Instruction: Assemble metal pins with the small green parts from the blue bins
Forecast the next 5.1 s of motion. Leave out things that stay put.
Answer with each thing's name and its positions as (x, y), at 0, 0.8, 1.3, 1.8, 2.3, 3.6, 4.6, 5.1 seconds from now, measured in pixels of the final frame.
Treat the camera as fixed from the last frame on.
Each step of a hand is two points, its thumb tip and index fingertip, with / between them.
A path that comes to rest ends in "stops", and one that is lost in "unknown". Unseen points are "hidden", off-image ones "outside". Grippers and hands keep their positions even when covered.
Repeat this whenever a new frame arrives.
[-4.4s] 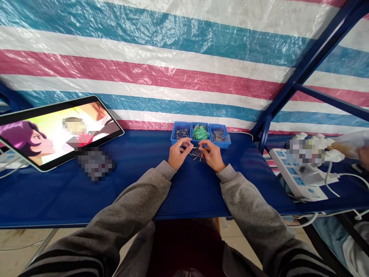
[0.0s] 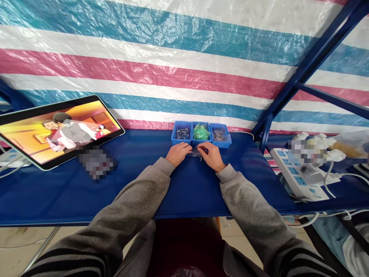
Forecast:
left hand: (192, 151)/(190, 152) (193, 147)/(193, 148) (193, 146)/(193, 147) (194, 146)/(193, 146) (192, 145)/(191, 150) (195, 148)/(194, 142) (193, 146)/(193, 142) (196, 147)/(194, 146)

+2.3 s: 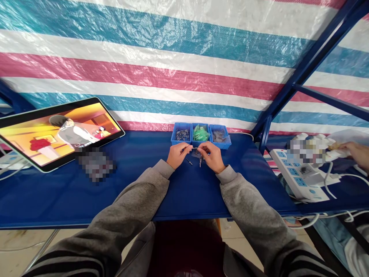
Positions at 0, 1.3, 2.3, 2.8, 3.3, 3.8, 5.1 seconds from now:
left hand: (192, 146)/(191, 152) (194, 149)/(193, 144) (193, 147)/(193, 144) (195, 148)/(194, 147) (194, 147)/(193, 144) (190, 143)/(193, 144) (191, 144)/(188, 156)

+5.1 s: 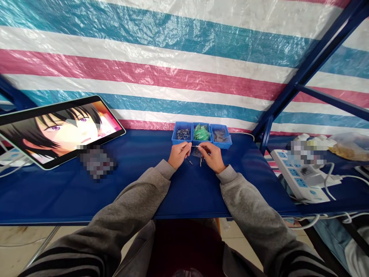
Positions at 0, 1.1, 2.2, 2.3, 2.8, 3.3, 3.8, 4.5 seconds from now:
left hand: (192, 143)/(189, 155) (195, 147)/(195, 149) (194, 145)/(194, 145) (193, 145)/(193, 146) (192, 143)/(193, 143) (195, 146)/(194, 144) (193, 145)/(193, 144) (193, 144)/(189, 151)

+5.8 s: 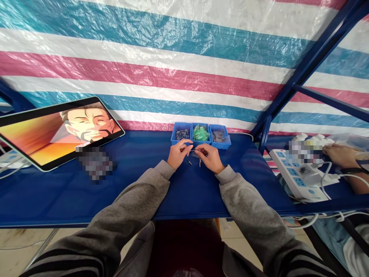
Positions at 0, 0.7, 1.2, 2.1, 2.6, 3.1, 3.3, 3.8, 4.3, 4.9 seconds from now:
bunch of metal pins: (184, 148) (183, 149) (184, 135) hidden hidden hidden hidden hidden hidden hidden
left hand: (193, 146)/(193, 144) (195, 149)/(194, 147) (184, 135)/(185, 134) (190, 159)/(188, 162) (190, 154)/(190, 156) (192, 150)/(193, 153) (194, 149)/(194, 151) (194, 148)/(194, 149) (193, 146)/(193, 151) (195, 147)/(194, 148)
right hand: (195, 151)/(195, 152) (199, 147)/(198, 150) (200, 146)/(196, 149) (198, 160)/(198, 158) (197, 151)/(198, 152) (196, 152)/(196, 153) (196, 150)/(196, 152) (199, 146)/(199, 151) (198, 148)/(198, 149) (198, 147)/(197, 152)

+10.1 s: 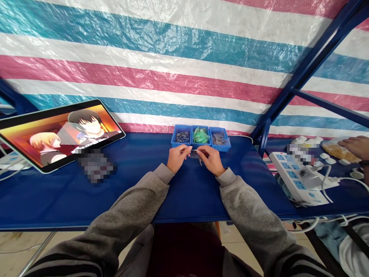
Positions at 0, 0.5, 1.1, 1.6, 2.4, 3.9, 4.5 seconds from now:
left hand: (192, 147)/(190, 155) (191, 147)/(192, 147) (194, 149)/(193, 148) (194, 148)/(193, 147) (196, 150)/(195, 150) (193, 149)/(193, 147) (192, 148)/(189, 156)

